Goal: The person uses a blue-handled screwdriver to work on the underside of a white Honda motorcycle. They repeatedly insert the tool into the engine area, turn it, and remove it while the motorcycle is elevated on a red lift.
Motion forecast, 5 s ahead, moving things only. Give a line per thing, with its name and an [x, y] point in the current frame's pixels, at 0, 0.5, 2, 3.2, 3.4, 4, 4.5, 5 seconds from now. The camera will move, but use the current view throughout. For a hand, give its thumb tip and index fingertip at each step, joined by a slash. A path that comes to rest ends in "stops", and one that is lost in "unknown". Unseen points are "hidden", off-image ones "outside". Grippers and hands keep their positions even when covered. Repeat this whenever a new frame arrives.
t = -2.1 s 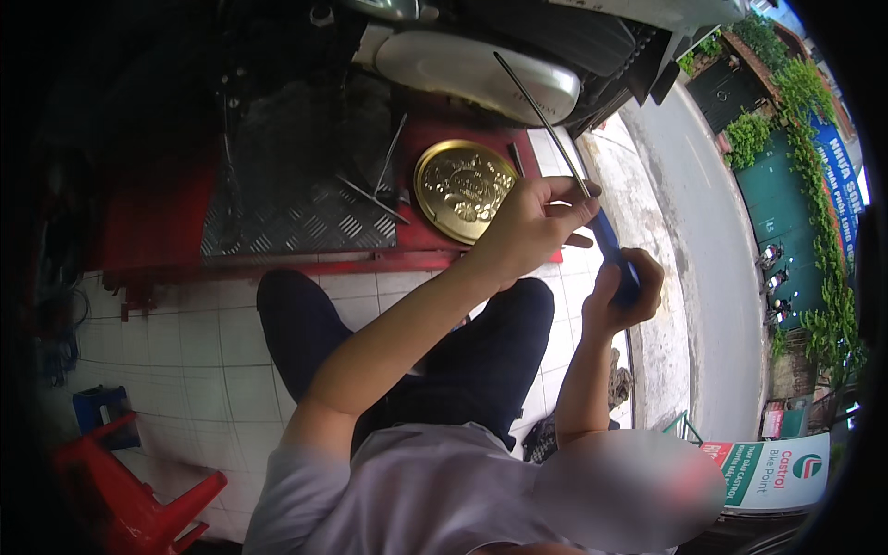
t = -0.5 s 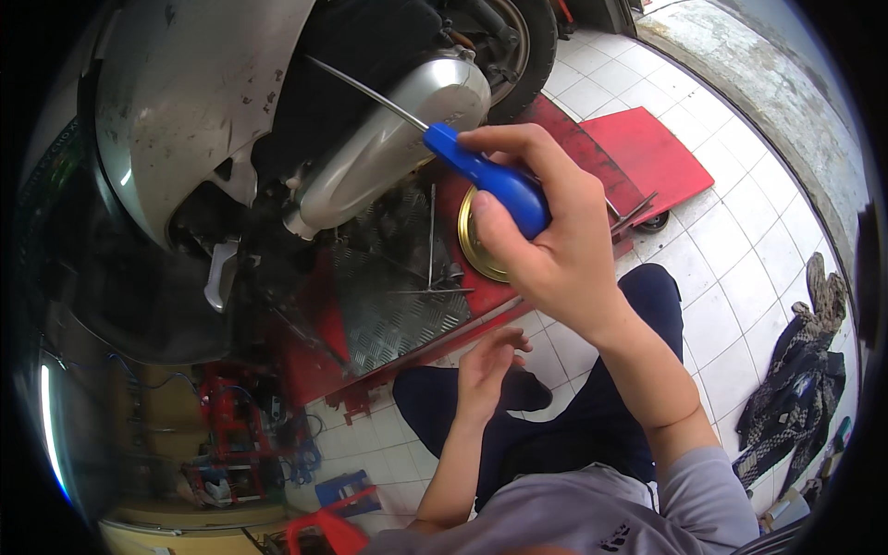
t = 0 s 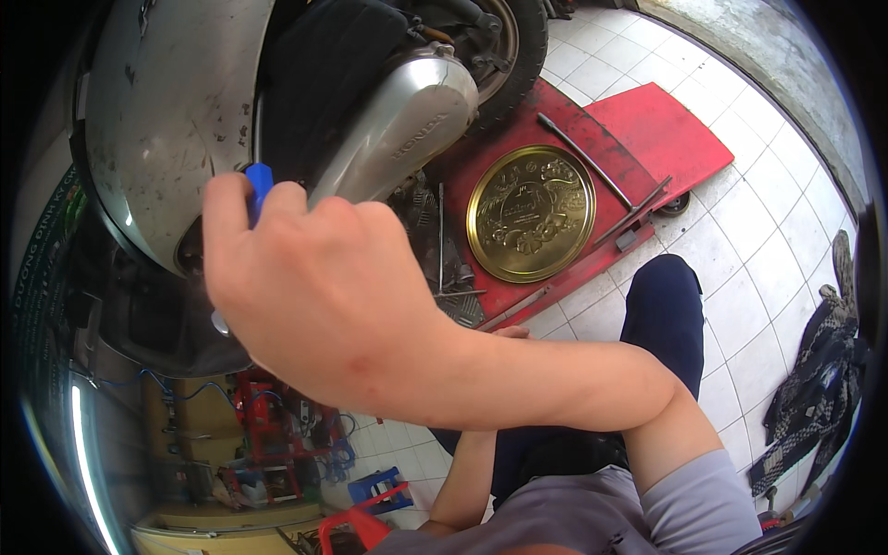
blue-handled screwdriver: [258, 169] [248, 207] [284, 185] [276, 198] [278, 190] [293, 180] [402, 123] [450, 121]
left hand: [489, 349]/[518, 333] [425, 359]/[405, 330] [233, 281]/[225, 275] [234, 285]/[228, 277] [234, 283]/[228, 278] [234, 283]/[228, 276] [226, 295]/[221, 289] [221, 296]/[216, 291]
right hand: [273, 258]/[270, 210] [269, 293]/[248, 268] [308, 238]/[314, 215] [296, 252]/[303, 235] [299, 237]/[310, 220] [319, 233]/[324, 215] [454, 187]/[492, 129] [484, 213]/[493, 128]

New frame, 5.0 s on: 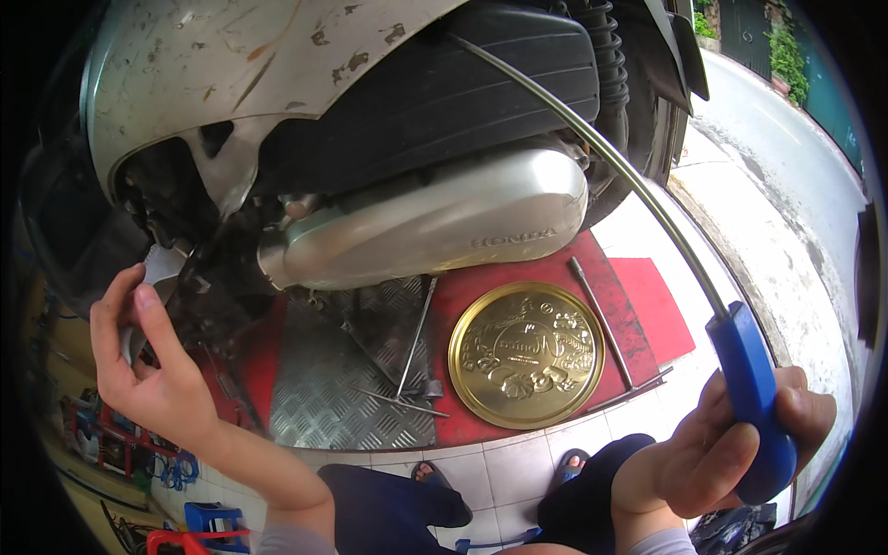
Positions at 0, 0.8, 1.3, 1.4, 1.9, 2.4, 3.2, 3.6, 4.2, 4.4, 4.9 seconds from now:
blue-handled screwdriver: [727, 319] [725, 283] [689, 247] [690, 230] [621, 190] [582, 219] [578, 205] [621, 186] [722, 216] [679, 225] [603, 364]
left hand: [141, 285]/[138, 270] [444, 377]/[411, 266] [485, 100]/[428, 38] [493, 97]/[442, 49] [489, 106]/[434, 54] [491, 109]/[428, 50] [484, 108]/[436, 58] [454, 102]/[402, 51] [470, 104]/[394, 44] [466, 103]/[388, 47] [440, 95]/[382, 64]
right hand: [741, 445]/[795, 381] [741, 395]/[790, 362] [700, 349]/[772, 322] [707, 333]/[771, 303] [641, 300]/[720, 274] [581, 338]/[676, 322] [572, 353]/[666, 340] [528, 409]/[631, 408] [614, 430]/[696, 406] [570, 448]/[645, 436] [581, 371]/[671, 362]

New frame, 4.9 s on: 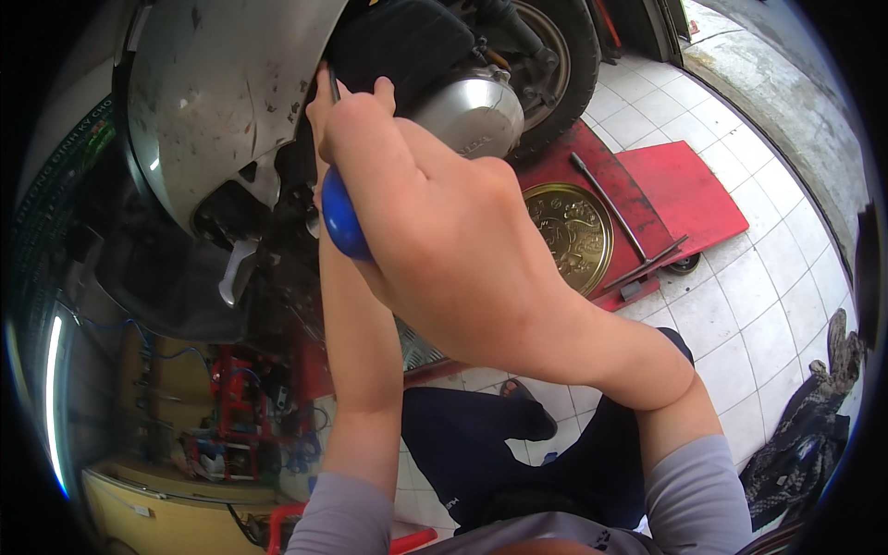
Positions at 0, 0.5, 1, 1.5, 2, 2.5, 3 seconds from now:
blue-handled screwdriver: [337, 187] [329, 120] [337, 125] [348, 117] [321, 157] [320, 100] [348, 105]
left hand: [377, 80]/[335, 77] [393, 74]/[359, 70] [386, 79]/[347, 72] [382, 80]/[336, 73] [398, 87]/[342, 67] [321, 90]/[370, 93] [345, 78]/[380, 75]
right hand: [367, 197]/[371, 178] [332, 208]/[314, 175] [345, 228]/[314, 201] [355, 205]/[351, 170] [334, 175]/[313, 154] [310, 131]/[329, 95] [349, 154]/[327, 115]

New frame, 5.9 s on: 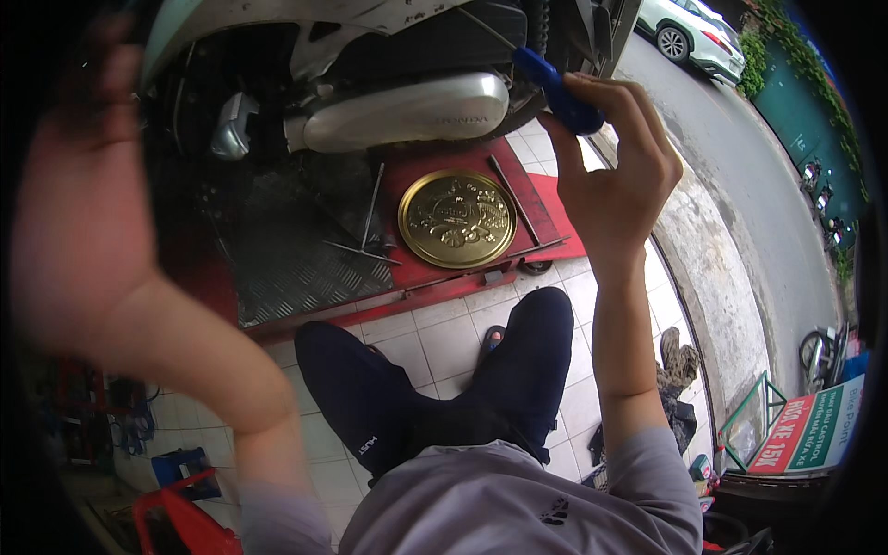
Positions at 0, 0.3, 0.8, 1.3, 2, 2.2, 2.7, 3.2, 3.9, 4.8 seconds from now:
blue-handled screwdriver: [520, 55] [523, 64] [521, 54] [518, 56] [517, 52] [516, 55] [517, 58] [524, 70] [520, 55] [544, 66]
right hand: [554, 120]/[572, 91] [560, 140]/[555, 110] [569, 137]/[590, 94] [564, 138]/[585, 92] [570, 137]/[575, 86] [560, 135]/[590, 90] [563, 130]/[585, 89] [592, 144]/[576, 127] [572, 134]/[588, 80] [585, 133]/[604, 98]

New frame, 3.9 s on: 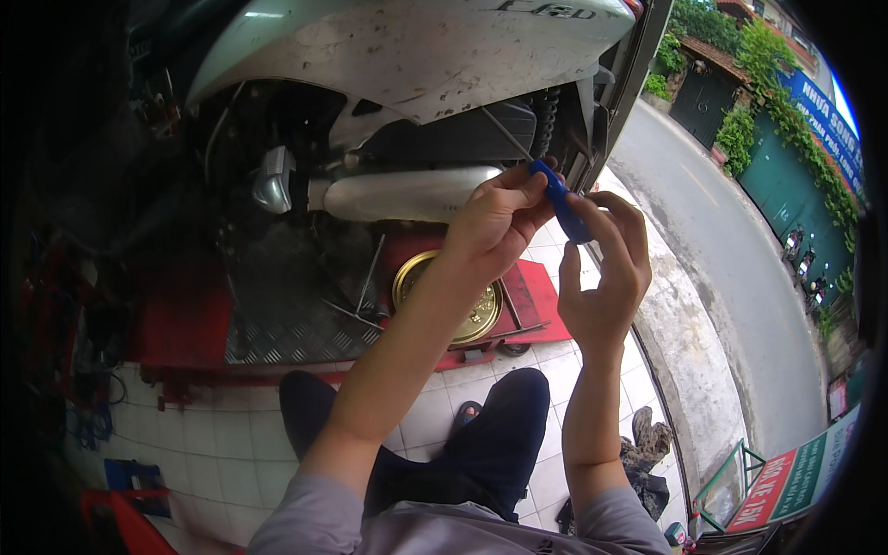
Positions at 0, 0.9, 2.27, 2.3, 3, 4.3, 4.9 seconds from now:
blue-handled screwdriver: [536, 165] [554, 177] [532, 169] [538, 176] [531, 170] [533, 171] [537, 175]
right hand: [569, 238]/[588, 195] [579, 238]/[598, 211] [549, 250]/[581, 212] [550, 249]/[580, 213] [554, 240]/[573, 211] [549, 235]/[588, 202] [553, 244]/[588, 205]

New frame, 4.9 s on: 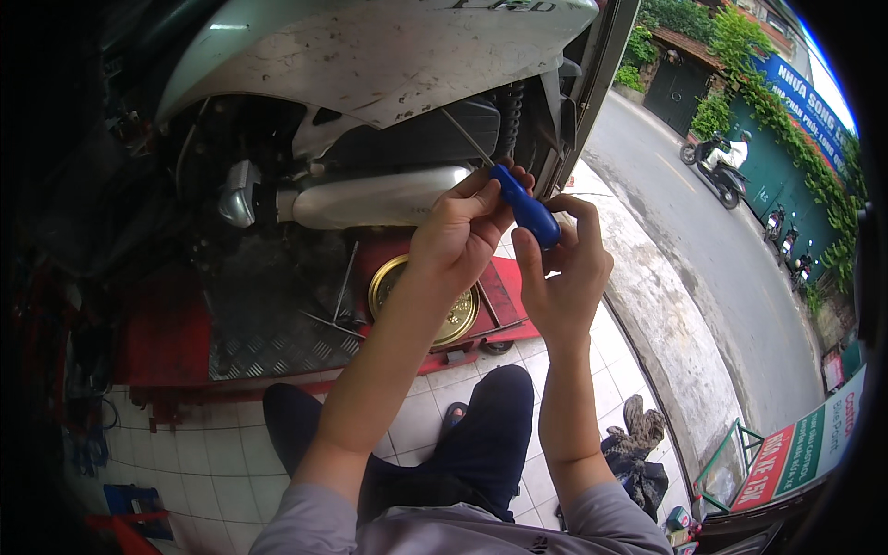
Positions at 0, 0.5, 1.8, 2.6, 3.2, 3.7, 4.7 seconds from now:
blue-handled screwdriver: [497, 171] [498, 173] [496, 176] [502, 188] stops
right hand: [516, 239]/[551, 198] [529, 235]/[568, 185] [510, 231]/[543, 199] [508, 236]/[528, 195] [510, 228]/[525, 190] [514, 222]/[536, 211] [516, 227]/[536, 210]

